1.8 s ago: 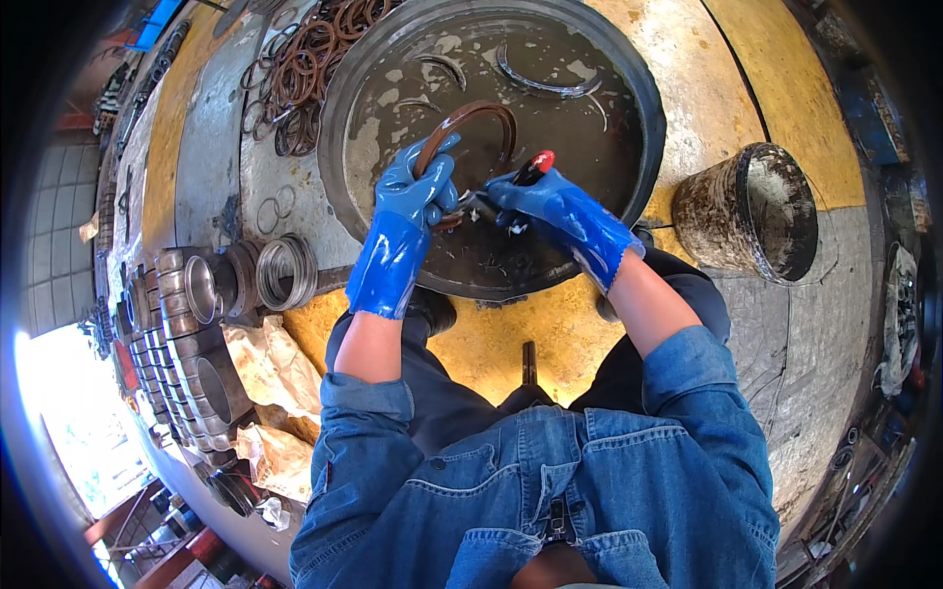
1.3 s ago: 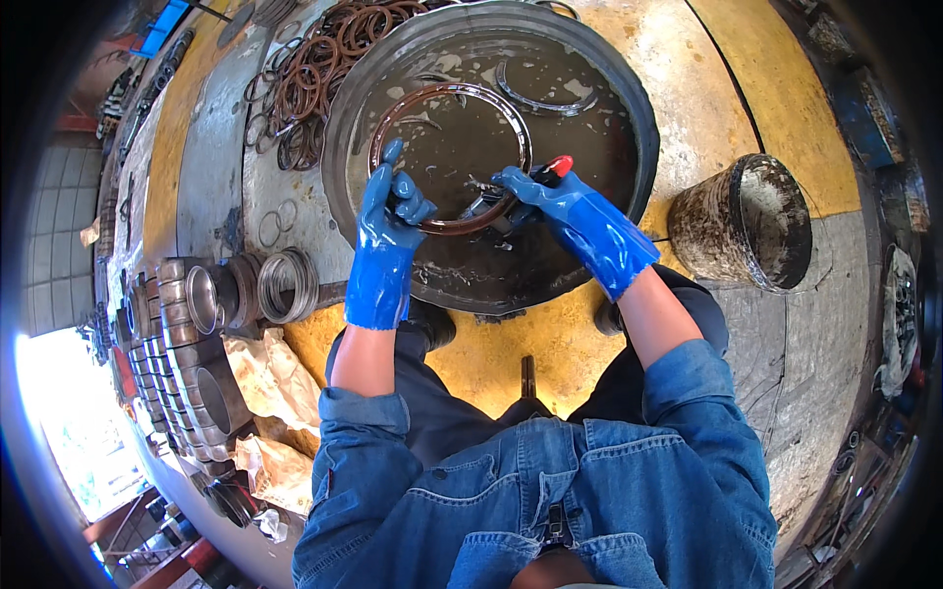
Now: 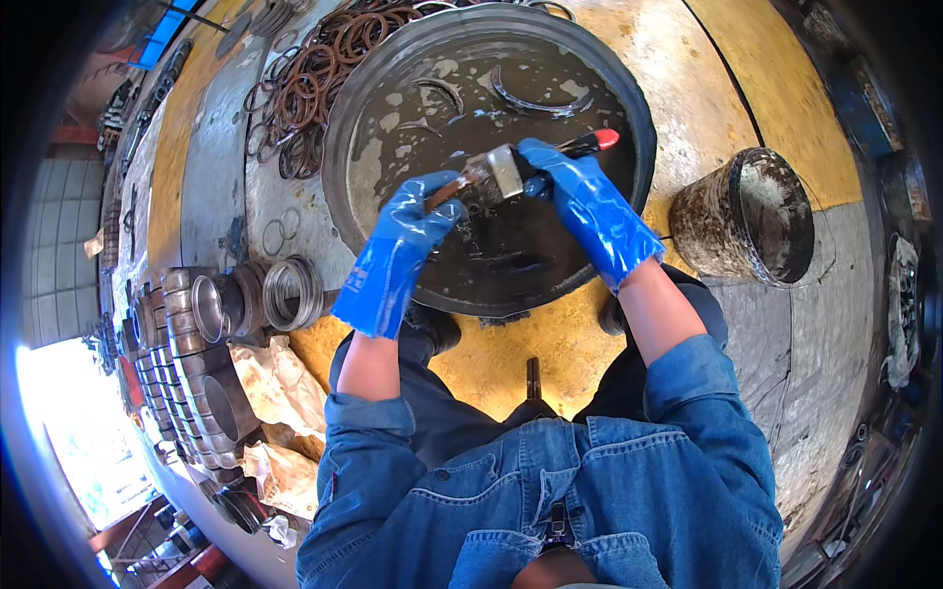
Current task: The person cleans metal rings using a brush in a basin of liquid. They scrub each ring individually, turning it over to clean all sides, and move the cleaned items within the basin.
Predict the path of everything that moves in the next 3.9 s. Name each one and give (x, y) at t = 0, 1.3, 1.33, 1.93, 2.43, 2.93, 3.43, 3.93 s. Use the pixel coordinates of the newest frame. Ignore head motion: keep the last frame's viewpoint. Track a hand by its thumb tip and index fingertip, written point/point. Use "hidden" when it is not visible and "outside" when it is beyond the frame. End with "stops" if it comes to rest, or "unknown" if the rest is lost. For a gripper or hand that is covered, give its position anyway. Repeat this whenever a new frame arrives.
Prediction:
brush with red-tipped black handle: (530, 161) (521, 201) (519, 204) (517, 181) (535, 192) (526, 195) (538, 167) (526, 187)
reddish-brown metal ring: (460, 183) (442, 191) (440, 192) (460, 190) (431, 164) (469, 195) (447, 209) (445, 185)
left hand: (456, 208)/(450, 179) (412, 184)/(417, 166) (411, 184)/(415, 165) (443, 186)/(444, 167) (386, 173)/(395, 152) (443, 195)/(427, 155) (422, 185)/(425, 179) (418, 178)/(429, 166)
right hand: (520, 168)/(517, 165) (508, 199)/(512, 222) (506, 205)/(510, 229) (504, 191)/(506, 188) (503, 189)/(514, 202) (522, 199)/(523, 189) (518, 171)/(521, 165) (511, 180)/(512, 189)

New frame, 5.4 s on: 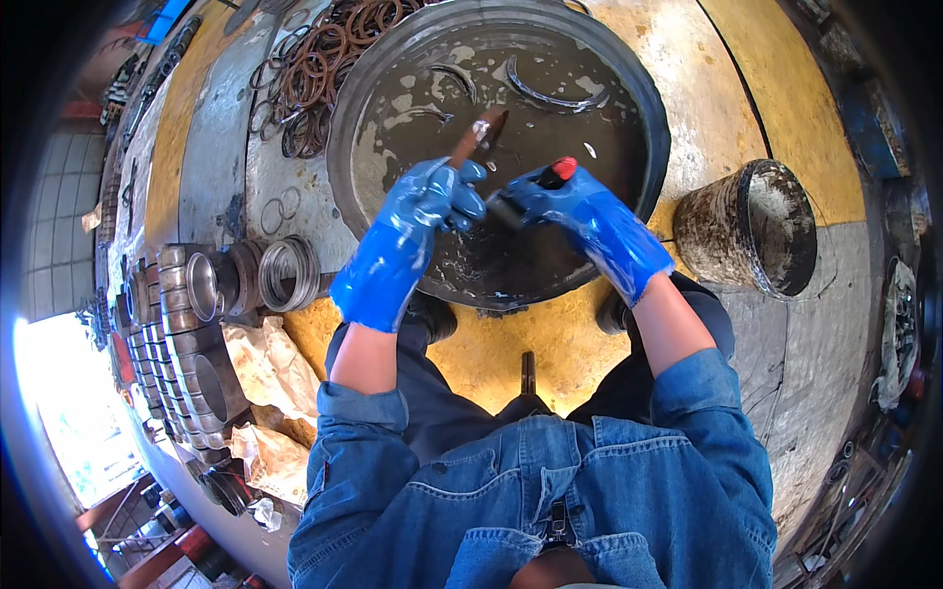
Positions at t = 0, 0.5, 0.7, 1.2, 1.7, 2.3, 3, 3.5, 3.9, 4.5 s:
brush with red-tipped black handle: (530, 190) (556, 177) (554, 178) (620, 114) (642, 114) (614, 122) (645, 112) (612, 114) (563, 151) (547, 149)
reddish-brown metal ring: (471, 152) (444, 164) (452, 169) (496, 193) outside hidden hidden hidden hidden hidden
dark brown metal ring: hidden hidden hidden hidden hidden hidden (564, 169) (535, 161) (485, 198) (491, 205)
left hand: (452, 166)/(471, 173) (477, 216)/(470, 212) (483, 222)/(480, 217) (510, 250)/(506, 245) (424, 35)/(417, 16) (523, 212)/(504, 189) (566, 168)/(558, 173) (519, 174)/(508, 173) (455, 179)/(458, 177) (453, 199)/(453, 188)
right hand: (517, 191)/(520, 197) (547, 184)/(537, 168) (548, 178)/(539, 162) (621, 104)/(613, 95) (639, 117)/(629, 109) (632, 128)/(622, 122) (655, 132)/(643, 126) (604, 107)/(598, 107) (546, 154)/(548, 157) (522, 153)/(521, 156)

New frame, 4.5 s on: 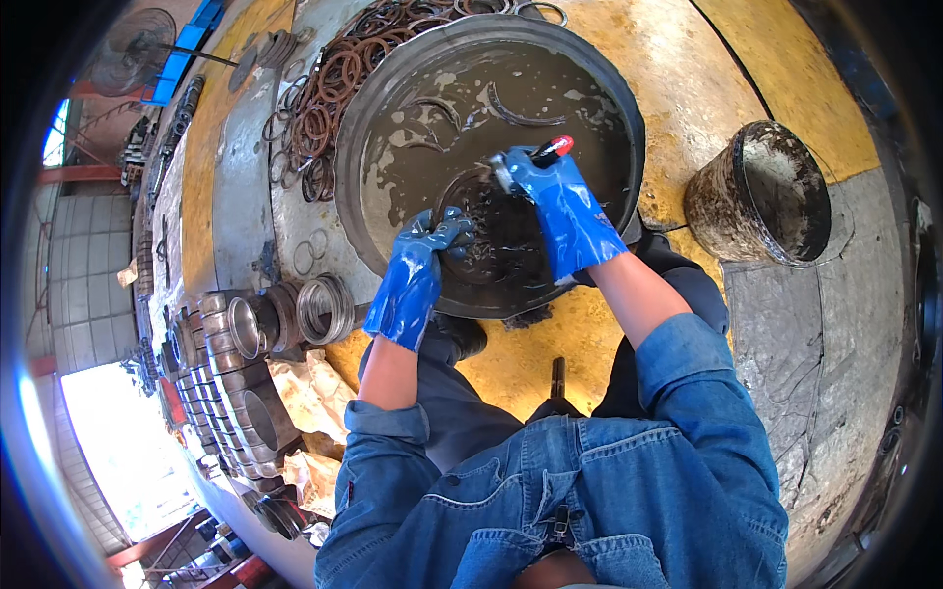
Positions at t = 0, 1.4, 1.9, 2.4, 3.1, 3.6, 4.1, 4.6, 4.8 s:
brush with red-tipped black handle: (529, 162) (480, 169) (503, 279) (540, 228) (547, 148) (501, 216) (506, 206) (514, 192) (517, 213)
dark brown metal ring: (486, 224) (459, 200) (474, 243) (471, 222) (447, 201) (448, 200) (469, 209) stops
left hand: (450, 225)/(450, 214) (442, 193)/(469, 192) (454, 198)/(477, 195) (449, 202)/(459, 199) (372, 197)/(400, 184) (415, 188)/(426, 182) (439, 193)/(453, 191) stops
right hand: (505, 171)/(507, 174) (462, 186)/(461, 176) (506, 275)/(491, 268) (545, 226)/(535, 216) (550, 132)/(535, 134) (495, 210)/(486, 215) (512, 213)/(495, 188) (507, 204)/(514, 193) (500, 224)/(506, 233)

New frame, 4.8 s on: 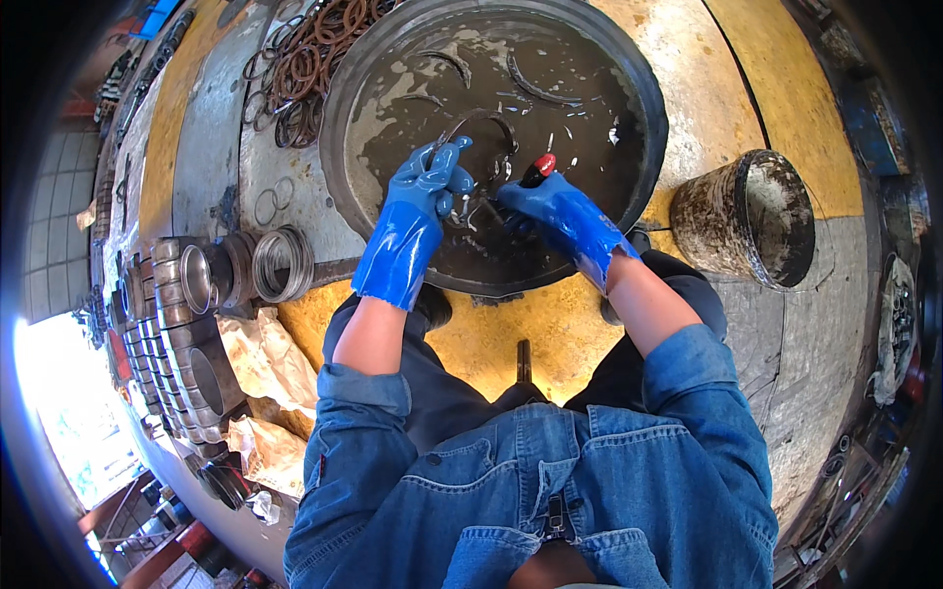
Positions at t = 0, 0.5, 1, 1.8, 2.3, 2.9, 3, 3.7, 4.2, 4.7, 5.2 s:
brush with red-tipped black handle: (525, 186) (515, 166) (513, 201) (545, 173) (556, 160) (519, 165) (516, 181) (513, 164) (524, 175) (506, 187) (531, 155)
dark brown metal ring: (473, 166) (477, 167) (480, 163) (487, 162) (454, 179) (461, 157) (467, 154) (472, 164) (467, 160) stops
left hand: (453, 148)/(462, 146) (456, 150)/(469, 149) (460, 149)/(469, 144) (468, 162)/(440, 118) (439, 151)/(439, 155) (446, 147)/(454, 144) (446, 147)/(454, 143) (454, 153)/(463, 150) (452, 149)/(462, 146) (447, 148)/(459, 144) (453, 155)/(464, 149)
right hand: (506, 193)/(507, 204) (515, 168)/(506, 141) (505, 189)/(498, 192) (538, 178)/(544, 171) (540, 174)/(547, 162) (507, 173)/(509, 171) (508, 178)/(504, 181) (516, 165)/(500, 137) (512, 176)/(510, 181) (505, 188)/(499, 181) (523, 162)/(518, 153)

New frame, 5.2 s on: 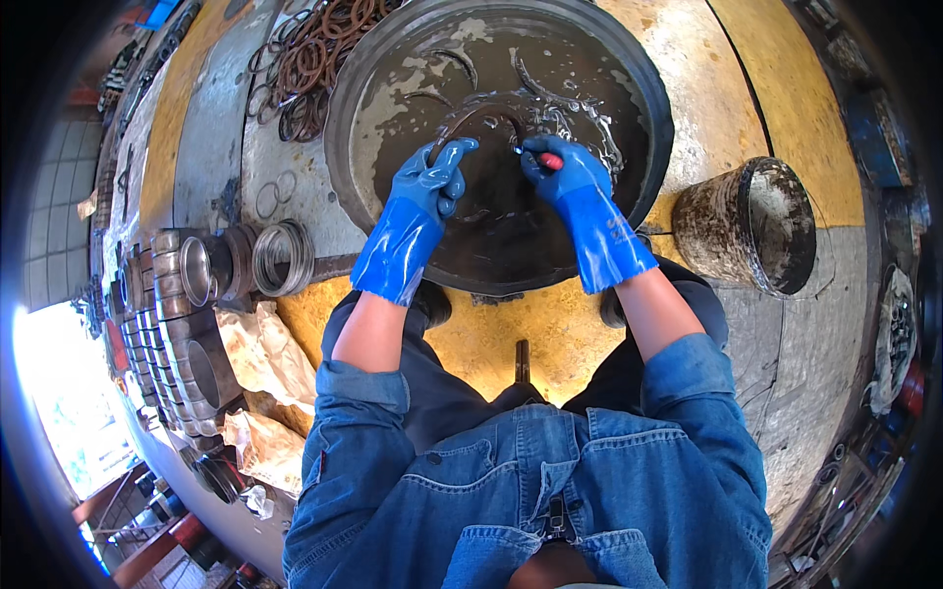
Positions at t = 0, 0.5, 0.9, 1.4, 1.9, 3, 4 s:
brush with red-tipped black handle: (535, 156) (506, 179) (528, 166) (565, 143) (538, 167) (555, 144) (536, 143)
dark brown metal ring: (477, 156) (481, 148) (476, 165) (501, 174) (485, 198) (469, 169) (453, 168)
left hand: (457, 153)/(467, 148) (456, 153)/(467, 143) (458, 155)/(468, 151) (485, 194)/(490, 175) (451, 172)/(446, 145) (441, 159)/(446, 154) (426, 154)/(430, 139)
right hand: (526, 162)/(521, 153) (499, 170)/(487, 172) (528, 173)/(530, 162) (543, 140)/(541, 141) (501, 177)/(507, 188) (537, 145)/(531, 143) (514, 146)/(516, 143)

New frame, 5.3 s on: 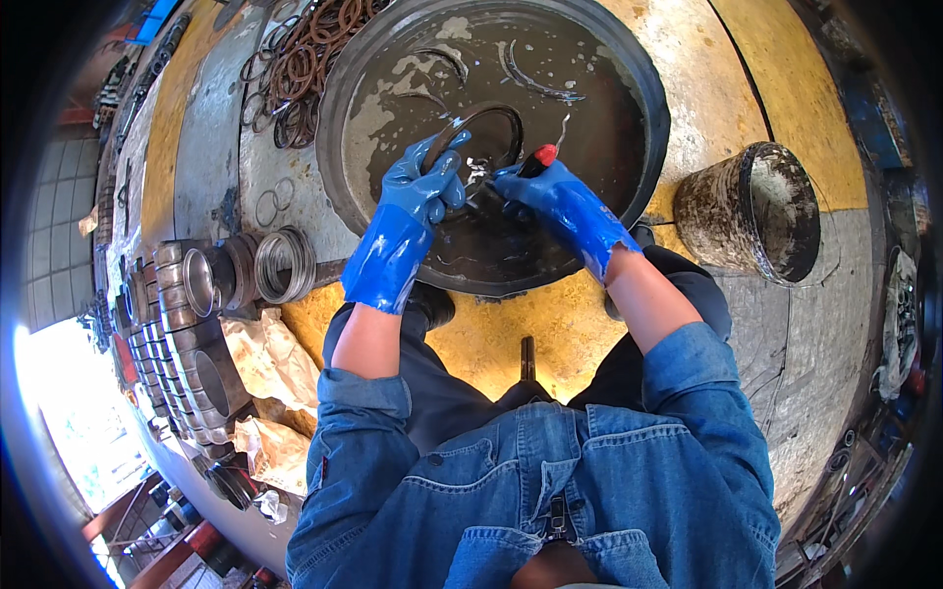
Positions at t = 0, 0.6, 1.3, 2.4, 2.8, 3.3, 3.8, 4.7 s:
brush with red-tipped black handle: (522, 174) (524, 165) (595, 137) (550, 137) (549, 134) (522, 170) (524, 173) (537, 168)
dark brown metal ring: (471, 159) (457, 136) (511, 164) (466, 175) (467, 161) (468, 159) (471, 161) (457, 151)
left hand: (457, 156)/(458, 140) (404, 140)/(416, 123) (485, 165)/(487, 151) (434, 155)/(439, 144) (433, 151)/(440, 137) (445, 152)/(447, 140) (457, 155)/(460, 140) (426, 148)/(433, 127)
right hand: (498, 179)/(500, 186) (523, 152)/(516, 157) (573, 131)/(574, 128) (523, 146)/(530, 142) (524, 143)/(529, 144) (499, 178)/(498, 175) (502, 183)/(505, 187) (520, 169)/(522, 180)

